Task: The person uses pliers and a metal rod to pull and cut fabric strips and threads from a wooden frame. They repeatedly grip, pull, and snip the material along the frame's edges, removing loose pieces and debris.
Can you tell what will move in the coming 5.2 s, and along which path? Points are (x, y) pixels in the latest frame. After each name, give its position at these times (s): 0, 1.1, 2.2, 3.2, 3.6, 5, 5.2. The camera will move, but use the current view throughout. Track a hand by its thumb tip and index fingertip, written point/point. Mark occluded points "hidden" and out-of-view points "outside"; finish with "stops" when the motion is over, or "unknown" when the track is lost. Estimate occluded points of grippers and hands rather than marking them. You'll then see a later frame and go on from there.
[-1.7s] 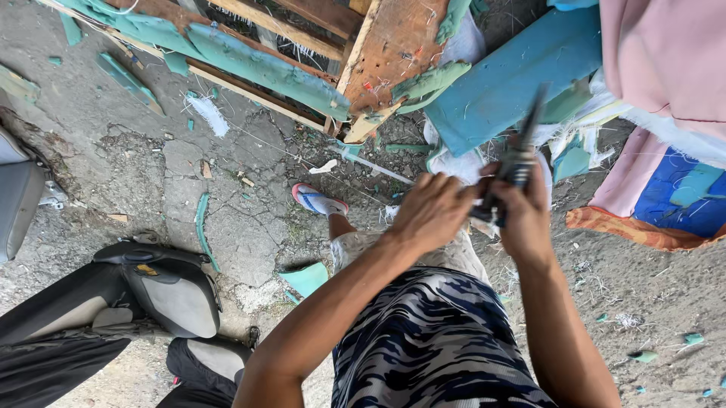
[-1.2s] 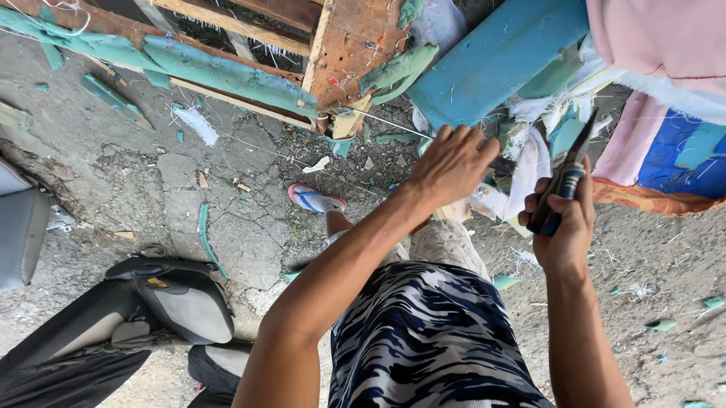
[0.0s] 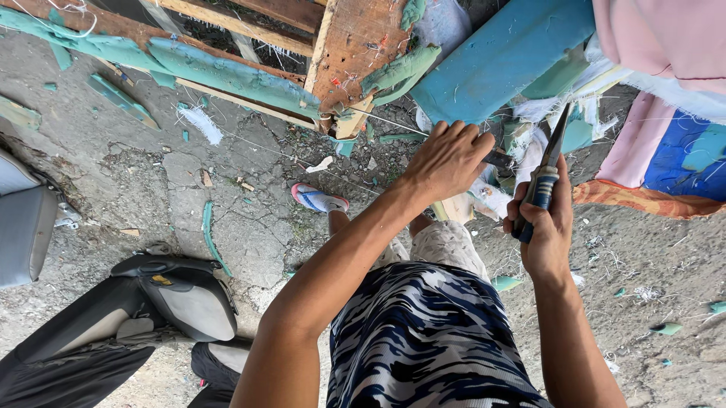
long-nose pliers with blue handles: (544, 179) (526, 181) (437, 159) (376, 146) (407, 131) (444, 160) (479, 169)
metal rod with black handle: (429, 136) (420, 133) (358, 205) (312, 263) (314, 247) (342, 206) (390, 164)
left hand: (479, 165)/(480, 145) (455, 148)/(462, 139) (389, 220)/(389, 214) (358, 243)/(346, 245) (363, 232)/(350, 227) (390, 212)/(380, 205) (424, 182)/(425, 176)
right hand: (526, 213)/(559, 151) (509, 185)/(562, 154) (430, 187)/(432, 152) (378, 161)/(357, 136) (430, 155)/(413, 113) (439, 177)/(435, 145) (474, 186)/(470, 167)

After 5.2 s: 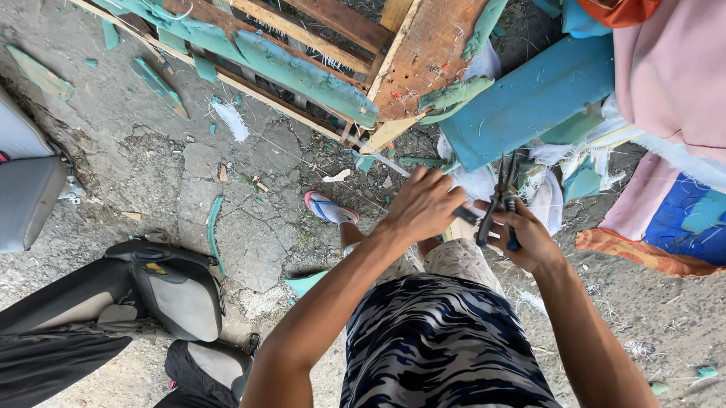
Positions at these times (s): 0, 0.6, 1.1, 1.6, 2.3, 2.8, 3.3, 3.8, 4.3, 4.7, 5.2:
long-nose pliers with blue handles: (501, 198) (513, 211) (503, 230) (495, 226) (420, 122) (412, 149) (429, 122) (421, 122) (414, 123) (419, 117) (439, 145)
metal rod with black handle: (417, 181) (430, 165) (439, 155) (393, 145) (310, 249) (303, 271) (308, 293) (323, 285) (299, 272) (291, 271) (275, 270)
wooden furniture frame with teal foam: (329, 54) (329, 54) (329, 54) (329, 54) (329, 54) (329, 54) (338, 64) (332, 65) (330, 61) (323, 93) (329, 105)
left hand: (448, 203)/(450, 197) (462, 191)/(459, 192) (474, 176)/(477, 173) (410, 176)/(406, 175) (348, 245)/(343, 241) (340, 248)/(332, 250) (334, 253)/(327, 260) (334, 276)/(329, 287) (312, 261)/(307, 271) (304, 260)/(302, 270) (289, 257)/(287, 271)
right hand: (495, 214)/(493, 196) (506, 229)/(506, 206) (486, 230)/(522, 206) (479, 242)/(500, 211) (443, 159)/(438, 115) (409, 169)/(401, 152) (454, 143)/(447, 121) (455, 146)/(433, 108) (437, 146)/(439, 120) (456, 137)/(452, 113) (430, 161)/(420, 148)

